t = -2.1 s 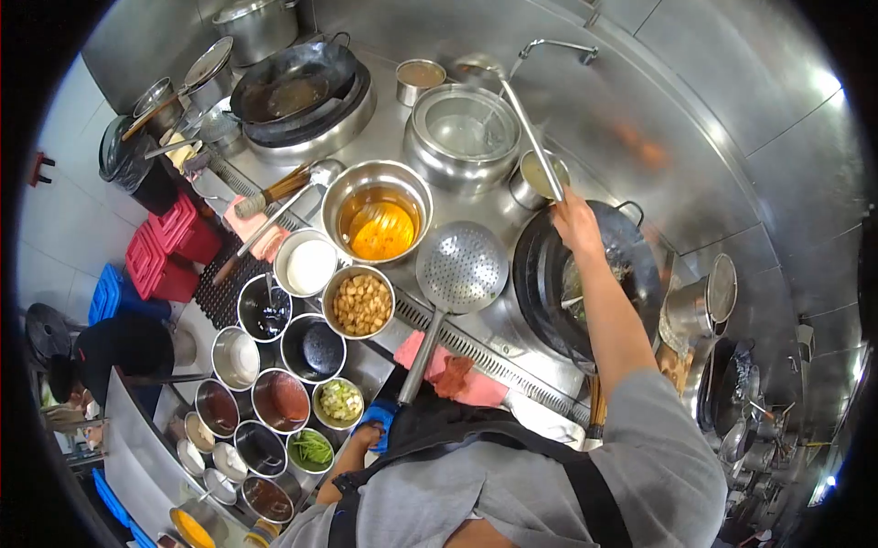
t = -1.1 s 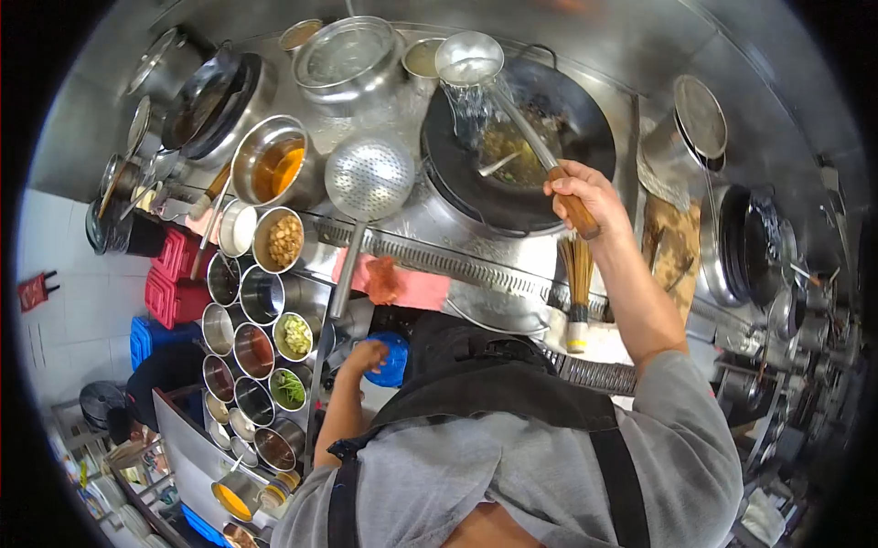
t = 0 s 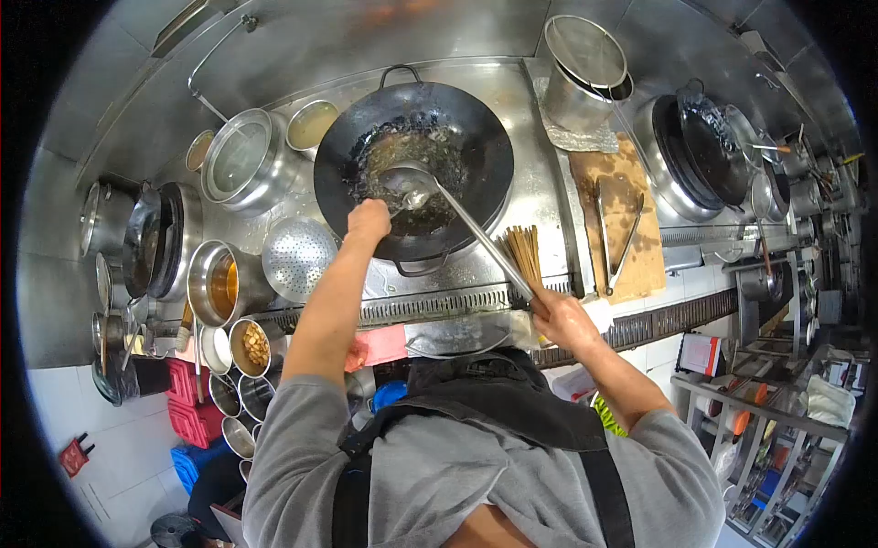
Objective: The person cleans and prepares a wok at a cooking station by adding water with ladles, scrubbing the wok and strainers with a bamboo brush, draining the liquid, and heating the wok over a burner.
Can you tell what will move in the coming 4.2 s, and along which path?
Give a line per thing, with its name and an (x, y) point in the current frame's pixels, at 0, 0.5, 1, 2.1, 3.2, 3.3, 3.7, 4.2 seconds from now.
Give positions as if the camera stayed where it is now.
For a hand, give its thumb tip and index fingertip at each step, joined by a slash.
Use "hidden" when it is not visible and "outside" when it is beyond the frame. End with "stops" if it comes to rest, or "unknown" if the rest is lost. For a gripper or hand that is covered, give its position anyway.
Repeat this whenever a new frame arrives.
long steel ladle with wooden handle: (464, 219) (568, 211) (551, 246) (541, 255) stops
small metal spoon: (406, 204) (285, 261) hidden (307, 287) stops
bamboo wok brush: (525, 267) (525, 267) (528, 273) (389, 174) (437, 192) (445, 147) (424, 205) (398, 207)
reddish-orange cloth: (357, 355) (357, 355) (357, 355) (345, 342) (346, 341) (347, 340) (344, 341) (360, 304)
left hand: (380, 217)/(377, 214) (286, 283)/(276, 284) (304, 301)/(294, 299) (354, 349)/(331, 343) (354, 346)/(335, 343) (355, 346)/(333, 342) (352, 347)/(333, 341) (363, 304)/(368, 298)
right hand: (539, 311)/(534, 277) (585, 307)/(593, 279) (537, 321)/(550, 298) (412, 189)/(402, 167) (463, 195)/(452, 173) (468, 158)/(459, 141) (454, 210)/(442, 188) (433, 221)/(423, 195)

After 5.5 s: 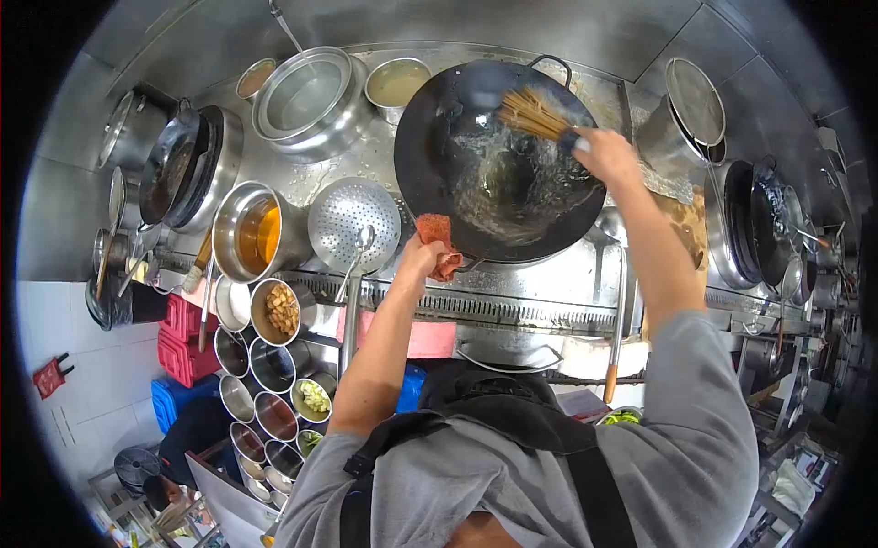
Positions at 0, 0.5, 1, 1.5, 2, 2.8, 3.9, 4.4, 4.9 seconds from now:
long steel ladle with wooden handle: (623, 285) (623, 285) (623, 285) (623, 285) (623, 285) (623, 285) (623, 285) (630, 294) (648, 281)
black two-handled wok: (499, 160) (501, 160) (500, 158) (500, 158) (501, 158) (489, 188) (495, 180) (503, 161) (502, 159)
bamboo wok brush: (543, 123) (541, 150) (524, 197) (535, 98) (560, 220) (624, 257) (641, 265) (589, 316) (589, 316)
reddish-orange cloth: (438, 244) (439, 244) (441, 245) (441, 245) (441, 244) (430, 289) (412, 281) (468, 262) (409, 302)
left hand: (445, 248)/(446, 242) (445, 248)/(449, 245) (449, 250)/(454, 249) (449, 250)/(454, 248) (448, 248)/(456, 250) (439, 291)/(440, 286) (426, 299)/(420, 282) (478, 260)/(482, 257) (420, 310)/(402, 303)
right hand: (578, 158)/(572, 137) (570, 190)/(574, 165) (569, 226)/(565, 197) (551, 148)/(560, 125) (605, 249)/(603, 222) (664, 311)/(671, 283) (657, 320)/(662, 298) (613, 368)/(620, 353) (637, 368)/(640, 372)

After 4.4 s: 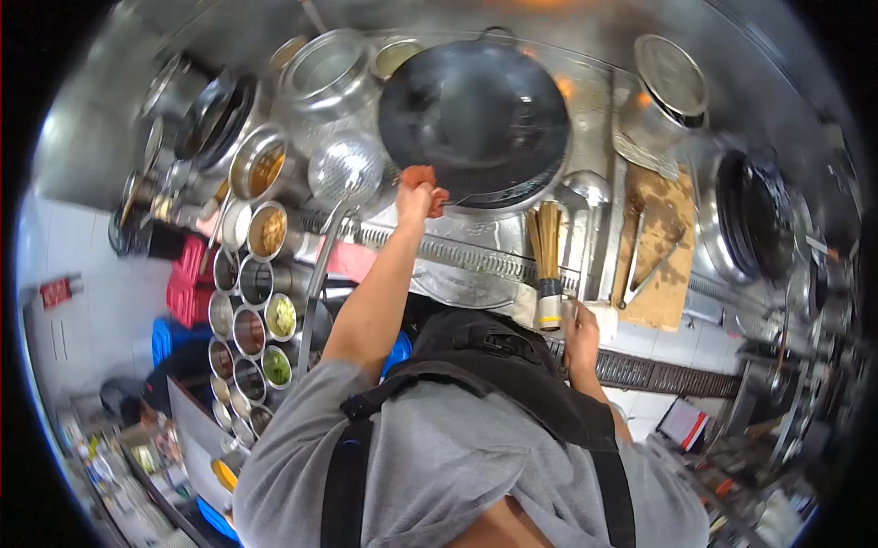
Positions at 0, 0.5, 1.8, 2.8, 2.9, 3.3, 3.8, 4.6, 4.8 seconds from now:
long steel ladle with wooden handle: (590, 244) (617, 229) (394, 67) (377, 45) (360, 54) (334, 84) (417, 64) (530, 139) (602, 162)
small metal spoon: (343, 196) (343, 196) (342, 199) (475, 127) stops
reddish-orange cloth: (423, 188) (379, 230) (373, 263) stops
large perforated steel skimmer: (344, 178) (344, 178) (344, 178) (328, 177) (332, 177) (334, 176) (328, 137) (417, 81) (337, 97)
left hand: (430, 185)/(435, 184) (383, 234)/(370, 230) (325, 210)/(327, 215) (316, 242)/(315, 237) (310, 261)/(307, 257) (318, 268)/(322, 270) (300, 260)/(307, 249) (377, 190)/(371, 173) (329, 231)/(319, 212)
right hand: (567, 319)/(578, 305) (593, 320)/(596, 324) (381, 81)/(379, 85) (377, 79)/(377, 63) (354, 81)/(357, 72) (315, 89)/(318, 91) (408, 85)/(408, 81) (574, 249)/(573, 211) (591, 274)/(600, 240)

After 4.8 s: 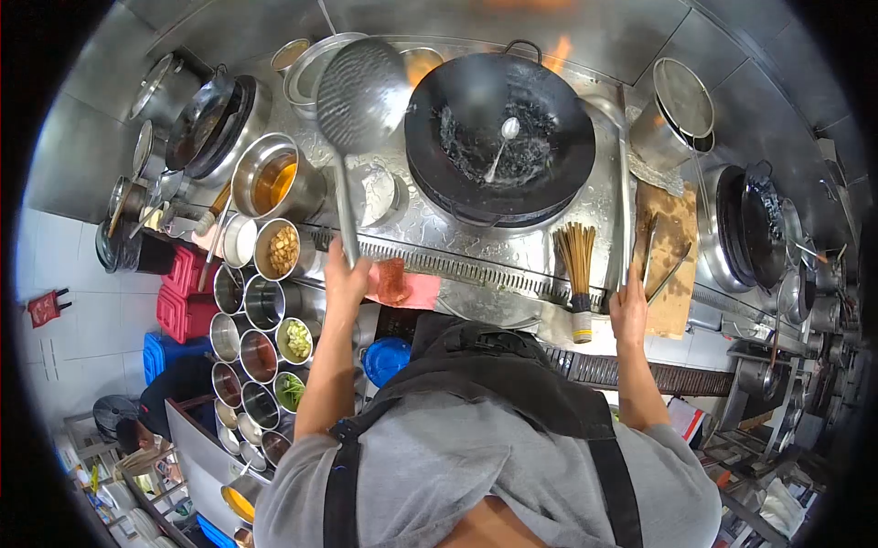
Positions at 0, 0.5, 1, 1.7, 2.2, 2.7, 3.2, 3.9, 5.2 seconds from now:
long steel ladle with wooden handle: (624, 185) (617, 246) stops
black two-handled wok: (501, 134) (501, 134) (501, 134) (501, 134) (501, 134) (501, 134) (501, 134) (501, 134) (468, 141)
small metal spoon: (502, 147) (502, 147) (502, 147) (425, 148) (363, 198) (354, 219) stops
bamboo wok brush: (578, 279) (578, 279) (578, 270) (555, 177) (469, 128) (463, 136) (471, 92) (464, 126) (536, 251)
reddish-orange cloth: (391, 281) (391, 281) (391, 281) (391, 281) (391, 281) (391, 282) (391, 277) (419, 236) (397, 208)
large perforated steel skimmer: (361, 107) (364, 197) (361, 185) stops
left hand: (365, 257)/(350, 236) (339, 296)/(339, 293) (474, 154)/(472, 157) (402, 160)/(393, 158) (353, 217)/(349, 217) (385, 277)/(372, 274) (396, 283)/(381, 266) (425, 225)/(430, 226) (415, 220)/(372, 179)
right hand: (619, 295)/(629, 264) (606, 322)/(615, 305) (572, 320)/(594, 297) (583, 249)/(595, 220) (504, 156)/(506, 135) (494, 166)/(500, 143) (493, 129)/(502, 108) (500, 155)/(504, 136) (586, 310)/(591, 283)

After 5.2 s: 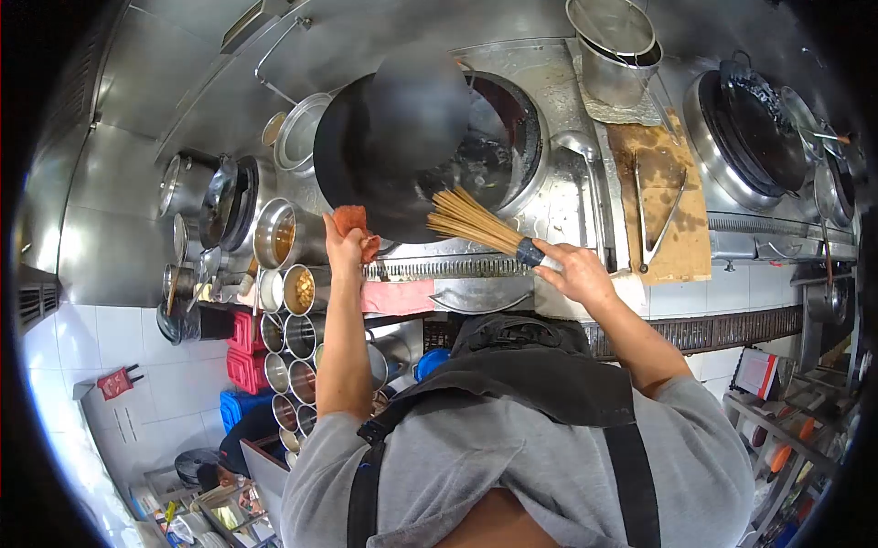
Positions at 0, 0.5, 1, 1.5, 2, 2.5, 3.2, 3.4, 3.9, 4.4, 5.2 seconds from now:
long steel ladle with wooden handle: (595, 205) (595, 205) (595, 205) (599, 199) (587, 176) (331, 109) (363, 115) (415, 113) (500, 118) (392, 174) (308, 154)
black two-handled wok: (414, 153) (428, 130) (430, 150) (452, 136) stops
small metal spoon: (353, 249) (353, 249) (353, 249) (353, 249) (353, 249) (353, 249) (358, 240) (368, 228) (399, 191) (427, 129) (427, 129)
bamboo wok brush: (488, 229) (474, 217) (566, 210) (550, 246) stops
reddish-orange cloth: (355, 230) (365, 225) (377, 224) (426, 214) (388, 284) (386, 292) stops
left hand: (361, 235)/(327, 214) (368, 235)/(320, 203) (384, 230)/(351, 218) (418, 208)/(419, 201) (391, 292)/(368, 275) (356, 292)/(333, 275) (355, 260)/(355, 263) (354, 258)/(353, 261) (380, 204)/(381, 206) (407, 211)/(416, 214) (306, 164)/(308, 167)
right hand: (540, 271)/(539, 242) (520, 248)/(519, 222) (593, 261)/(600, 237) (597, 290)/(606, 269) (578, 255)/(584, 256) (334, 140)/(334, 134) (341, 142)/(346, 141) (402, 142)/(408, 139) (534, 188)/(530, 161) (410, 248)/(412, 225) (278, 300)/(259, 295)

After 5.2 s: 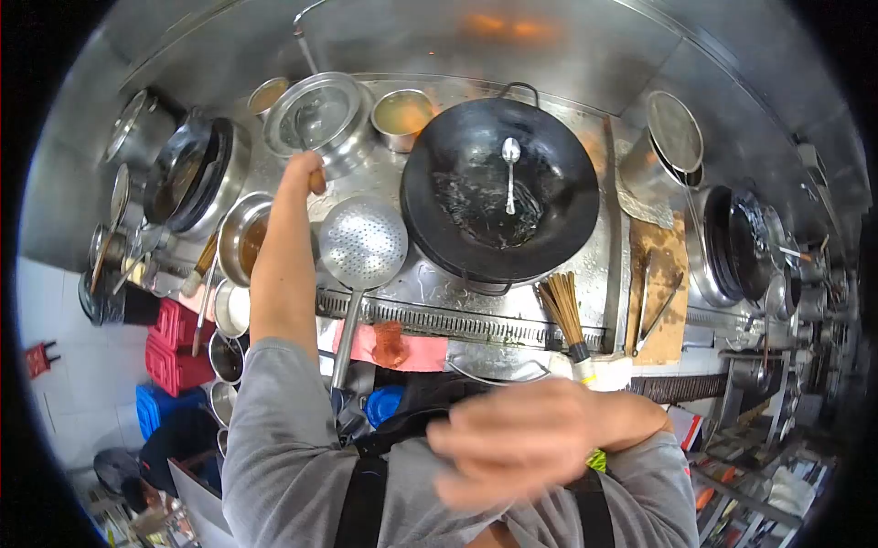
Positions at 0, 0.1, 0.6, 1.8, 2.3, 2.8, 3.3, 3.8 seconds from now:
long steel ladle with wooden handle: (311, 144) (311, 139) (330, 157) (306, 139) (372, 183) (304, 143) (329, 156) (344, 168)
left hand: (316, 160)/(317, 165) (311, 145)/(311, 149) (308, 174)/(327, 178) (296, 145)/(299, 150) (323, 217)/(344, 218) (305, 159)/(304, 160) (295, 173)/(321, 173) (334, 203)/(338, 200)
right hand: (475, 468)/(453, 471) (472, 324)/(463, 298) (480, 300)/(477, 293) (594, 405)/(596, 398) (605, 387)/(605, 380) (605, 420)/(606, 416) (606, 406)/(606, 403) (612, 419)/(611, 415)

